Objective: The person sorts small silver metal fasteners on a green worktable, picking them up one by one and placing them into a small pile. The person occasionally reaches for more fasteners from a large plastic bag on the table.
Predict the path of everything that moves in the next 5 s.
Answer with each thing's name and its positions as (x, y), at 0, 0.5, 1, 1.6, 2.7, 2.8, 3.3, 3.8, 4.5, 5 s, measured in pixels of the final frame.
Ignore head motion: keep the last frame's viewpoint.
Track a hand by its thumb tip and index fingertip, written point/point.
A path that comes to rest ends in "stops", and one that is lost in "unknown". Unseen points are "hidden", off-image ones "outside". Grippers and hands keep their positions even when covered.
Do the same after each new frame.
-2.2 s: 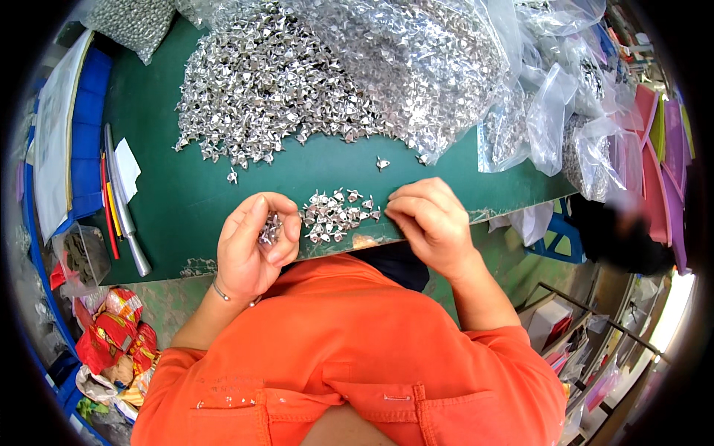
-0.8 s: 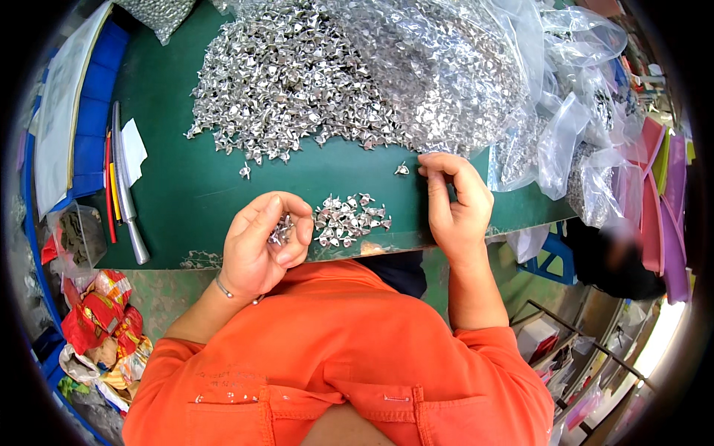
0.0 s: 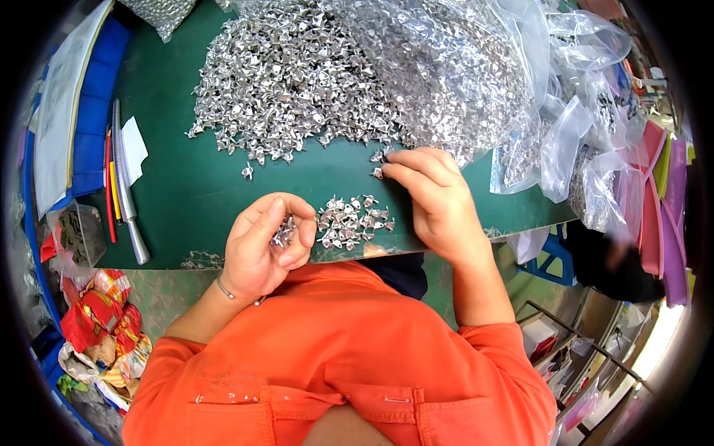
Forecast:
small silver metal fastener: hidden (424, 181) (424, 181) (412, 172) (415, 177) hidden hidden hidden hidden hidden
right hand: (416, 183)/(397, 159) (450, 178)/(446, 166) (442, 192)/(445, 187) (413, 180)/(417, 173) (429, 186)/(427, 175) (412, 189)/(411, 179) (381, 171)/(384, 168) (403, 180)/(398, 176) (381, 172)/(381, 165) (375, 167)/(374, 160)

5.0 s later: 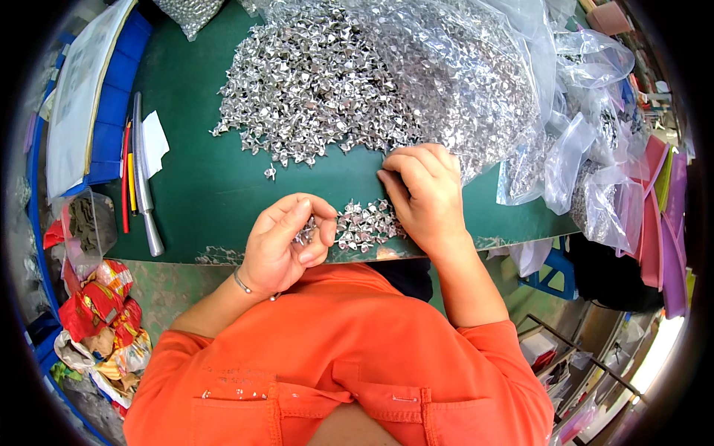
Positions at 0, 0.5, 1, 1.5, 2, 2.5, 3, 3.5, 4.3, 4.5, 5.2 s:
small silver metal fastener: hidden hidden hidden (427, 193) (419, 189) (414, 214) hidden hidden hidden hidden hidden
small silver metal fastener: hidden hidden hidden hidden hidden hidden hidden hidden hidden (434, 188) (435, 208)
right hand: (390, 175)/(390, 169) (417, 168)/(419, 160) (438, 200)/(430, 191) (427, 215)/(429, 211) (421, 222)/(425, 218) (436, 215)/(431, 212) (455, 203)/(453, 189) (422, 202)/(428, 193) (449, 205)/(443, 193) (449, 201)/(441, 179) (442, 212)/(442, 206)

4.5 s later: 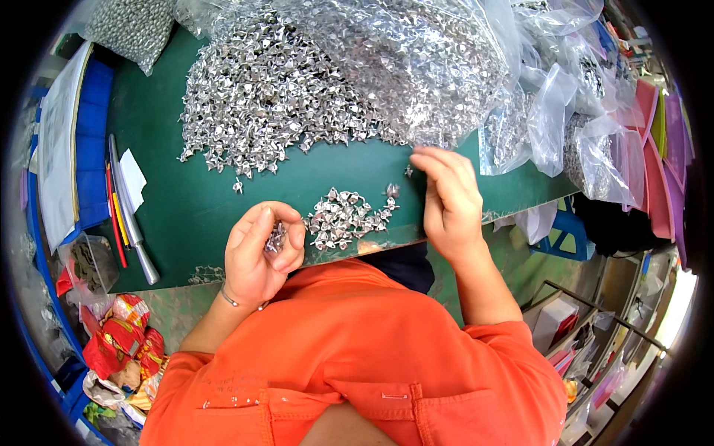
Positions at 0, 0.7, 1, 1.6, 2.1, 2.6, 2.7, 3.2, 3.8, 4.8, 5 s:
small silver metal fastener: (408, 171) (414, 191) (388, 195) hidden hidden hidden hidden hidden hidden hidden hidden
small silver metal fastener: hidden hidden hidden (399, 170) (402, 179) (387, 190) (384, 192) hidden hidden hidden hidden
right hand: (428, 181)/(413, 159) (423, 193)/(420, 187) (398, 193)/(399, 187) (406, 178)/(405, 173) (416, 188)/(415, 180) (394, 195)/(390, 190) (397, 194)/(393, 191) (414, 203)/(397, 191) (429, 165)/(413, 146) (402, 188)/(401, 183) (394, 164)/(390, 159)

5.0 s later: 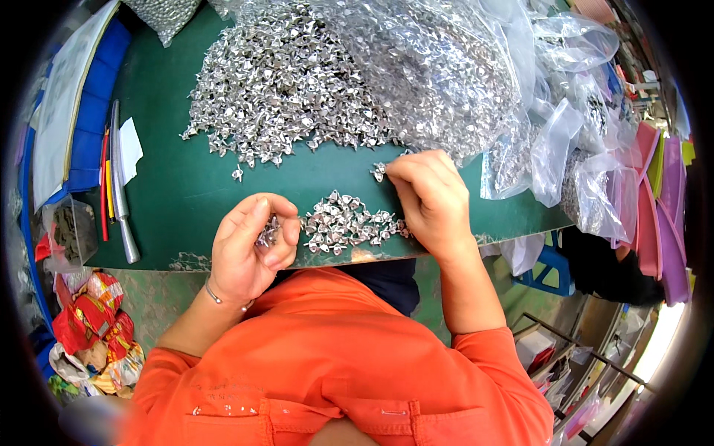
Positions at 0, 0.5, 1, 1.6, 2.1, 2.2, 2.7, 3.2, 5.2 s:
small silver metal fastener: (377, 174) (377, 174) (377, 174) (377, 174) (382, 189) (375, 201) hidden hidden hidden
right hand: (398, 177)/(397, 170) (407, 201)/(410, 196) (399, 181)/(397, 176) (401, 190)/(403, 183) (383, 190)/(389, 187) (386, 200)/(391, 195) (393, 182)/(393, 175) (391, 176)/(393, 169) (426, 193)/(422, 188)

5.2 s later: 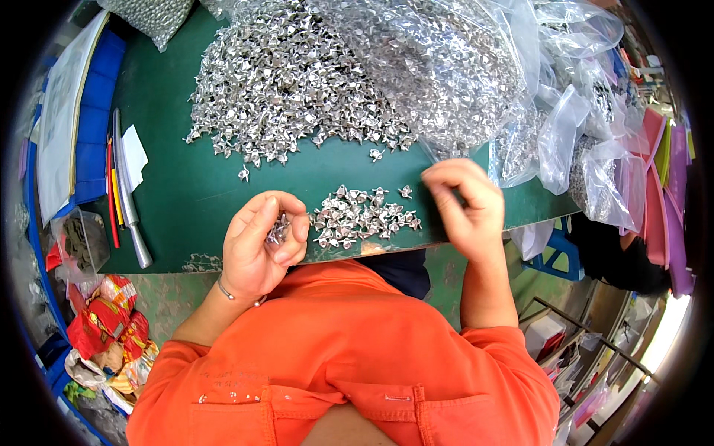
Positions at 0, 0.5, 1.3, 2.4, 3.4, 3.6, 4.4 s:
small silver metal fastener: hidden hidden hidden hidden hidden (416, 176) (394, 214)
right hand: (433, 183)/(430, 179) (404, 206)/(406, 197) (420, 168)/(401, 152) (383, 202)/(382, 196) (395, 192)/(399, 184) (442, 168)/(444, 161) (396, 216)/(401, 208)

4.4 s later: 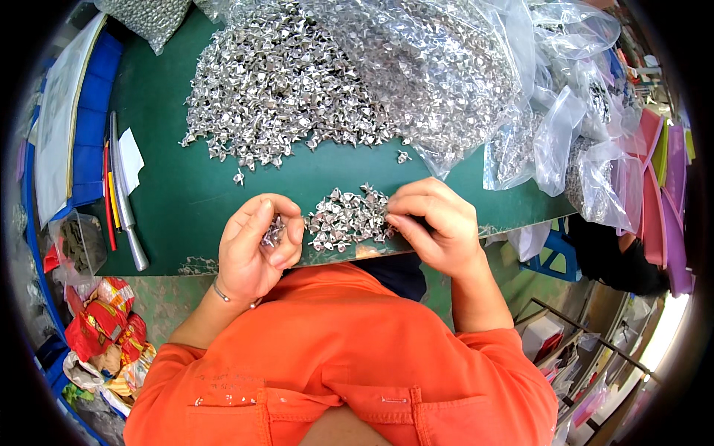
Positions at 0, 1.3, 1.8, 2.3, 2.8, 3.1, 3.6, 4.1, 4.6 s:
small silver metal fastener: (403, 156) (387, 202) hidden hidden hidden hidden hidden hidden hidden
small silver metal fastener: hidden hidden hidden (412, 169) (407, 177) (406, 178) stops
right hand: (391, 219)/(395, 210) (388, 206)/(392, 194) (412, 177)/(390, 153) (446, 164)/(435, 151) (425, 182)/(419, 168) (417, 190)/(421, 177) (429, 185)/(429, 177) (412, 165)/(411, 159) (425, 189)/(430, 181)

